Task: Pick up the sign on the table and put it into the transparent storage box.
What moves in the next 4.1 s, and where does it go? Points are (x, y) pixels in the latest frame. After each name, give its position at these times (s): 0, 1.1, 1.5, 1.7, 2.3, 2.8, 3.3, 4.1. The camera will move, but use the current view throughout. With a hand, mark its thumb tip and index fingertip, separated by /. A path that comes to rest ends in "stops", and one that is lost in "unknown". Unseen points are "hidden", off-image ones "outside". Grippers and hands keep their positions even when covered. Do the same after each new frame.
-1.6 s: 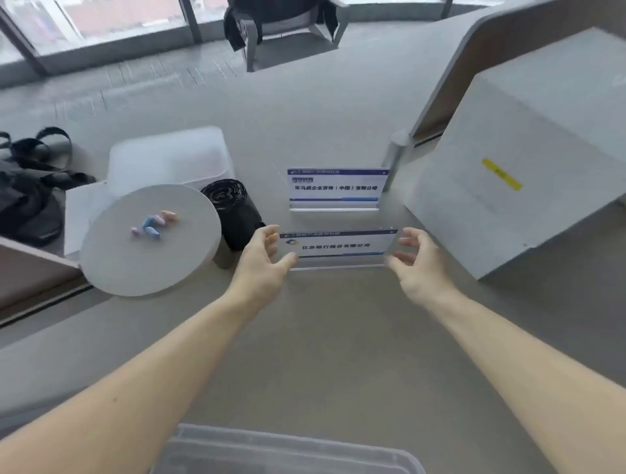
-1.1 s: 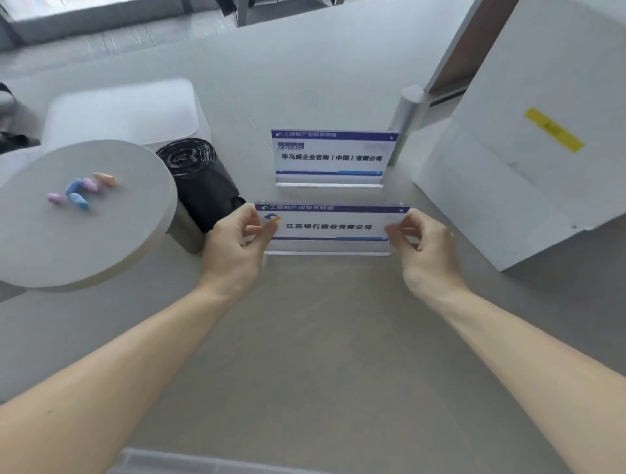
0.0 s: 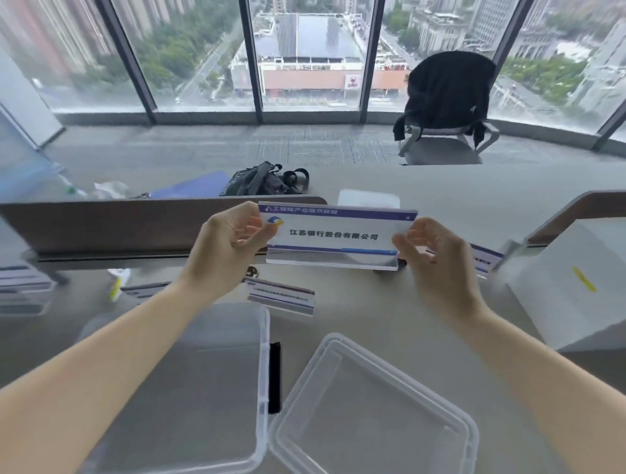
acrylic name sign with blue-yellow Bank of Jiangsu logo: (335, 235) (75, 377) (109, 412) (131, 358) (126, 353) (109, 352) (105, 367) (98, 397)
left hand: (278, 225)/(264, 241) (82, 358)/(49, 377) (100, 384)/(78, 393) (103, 391)/(96, 391) (98, 390)/(108, 384) (94, 391)/(94, 360) (103, 325)/(98, 316) (388, 158)/(380, 156)
right hand: (396, 234)/(404, 242) (121, 349)/(141, 314) (138, 409)/(137, 410) (134, 407)/(144, 396) (122, 407)/(123, 406) (126, 415)/(110, 405) (113, 361)/(137, 341) (513, 231)/(522, 213)

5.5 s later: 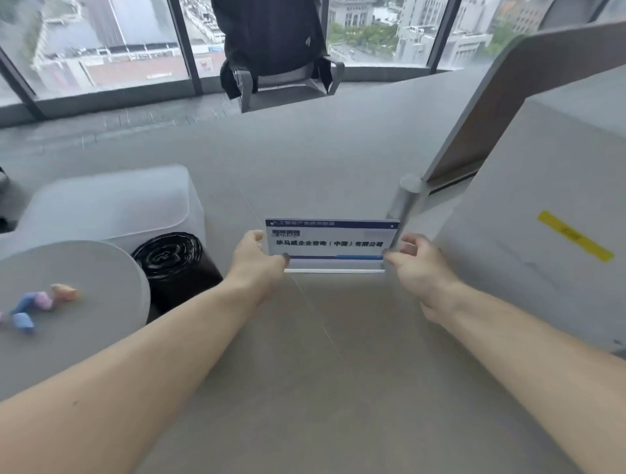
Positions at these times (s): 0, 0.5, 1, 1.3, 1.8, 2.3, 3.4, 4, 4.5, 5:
acrylic name sign with KPMG logo: (333, 244) (336, 249) (325, 207) hidden hidden hidden hidden hidden hidden hidden
left hand: (286, 254)/(269, 234) (283, 243)/(288, 244) unknown
right hand: (385, 248)/(399, 234) (390, 251)/(388, 252) outside/(625, 190) unknown

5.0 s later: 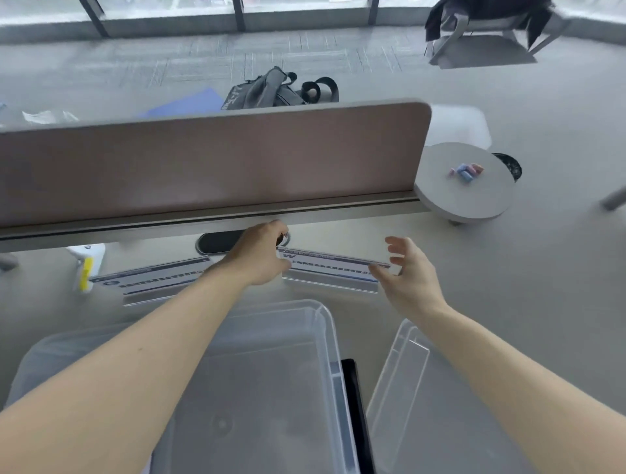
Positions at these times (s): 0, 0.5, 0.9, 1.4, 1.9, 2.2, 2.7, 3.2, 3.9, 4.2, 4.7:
acrylic name sign with purple W logo: (331, 269) (333, 270) (333, 246) (258, 191) outside (146, 473) (198, 401) (200, 380) (201, 424) stops
left hand: (289, 266)/(284, 236) (291, 262)/(294, 263) (279, 245)/(275, 245) (50, 200)/(41, 200) outside (73, 466)/outside (157, 431)/(141, 444) (153, 416)/(150, 419) outside/(8, 339) (15, 283)/(21, 273) (112, 296)/(113, 256)
right hand: (372, 265)/(386, 239) (368, 272)/(373, 264) (381, 249)/(386, 258) (382, 175)/(402, 200) (148, 343)/(180, 262) (172, 447)/(160, 464) (207, 434)/(207, 426) (203, 426)/(200, 412) (95, 343)/(99, 307) (100, 265)/(110, 241) (190, 289)/(210, 245)

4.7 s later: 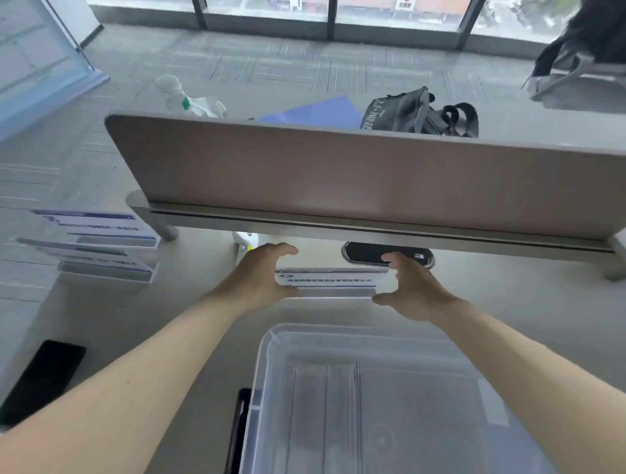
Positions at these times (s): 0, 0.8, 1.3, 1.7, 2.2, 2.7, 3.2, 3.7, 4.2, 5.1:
acrylic name sign with round blue logo: (331, 282) (337, 258) (491, 333) outside outside (399, 406) (389, 411) (389, 454) stops
left hand: (298, 290)/(296, 251) (290, 252)/(290, 251) (365, 295)/(343, 268) outside (446, 470)/outside (401, 445)/(396, 444) (389, 446)/(389, 453) (416, 430)/(389, 440) (306, 416)/(308, 395) (4, 309)/(8, 301)
right hand: (372, 298)/(384, 256) (397, 257)/(426, 276) outside outside outside (403, 442)/(404, 464) (401, 436)/(391, 421) (402, 433)/(397, 417) (387, 412)/(388, 368) (72, 322)/(99, 287)

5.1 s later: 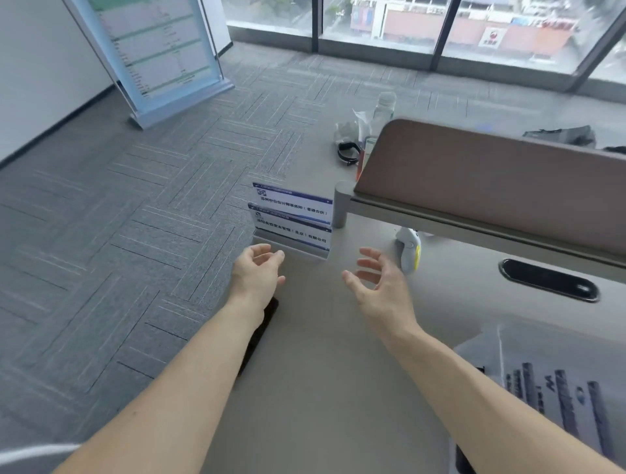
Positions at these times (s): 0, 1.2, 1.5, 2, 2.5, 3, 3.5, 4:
acrylic name sign with dark square logo: (291, 232) (323, 228) (536, 265) outside outside outside outside outside
left hand: (279, 252)/(271, 247) (275, 218)/(273, 219) (412, 237)/(392, 235) outside outside outside outside outside
right hand: (345, 271)/(359, 250) (371, 224)/(386, 239) outside outside outside outside outside outside/(596, 458)

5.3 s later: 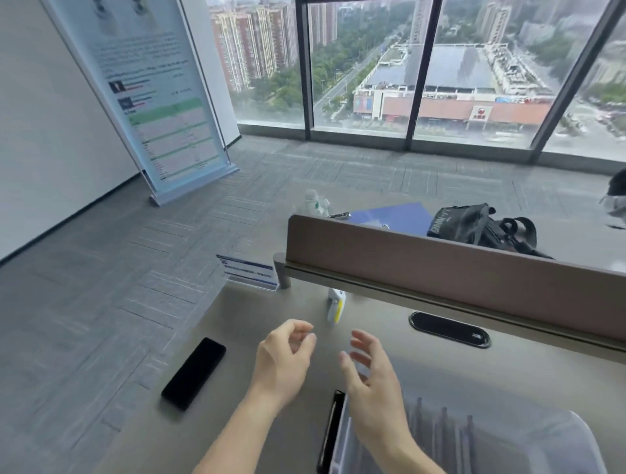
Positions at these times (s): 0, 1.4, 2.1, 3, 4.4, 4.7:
acrylic name sign with blue interlocking logo: (248, 272) (252, 285) (250, 277) (474, 414) outside outside
left hand: (312, 337)/(314, 332) (224, 281)/(222, 275) (211, 280)/(213, 273) (488, 430)/(489, 404) outside outside
right hand: (340, 354)/(347, 332) (258, 291)/(268, 284) (265, 283)/(266, 279) (569, 464)/(571, 435) outside outside

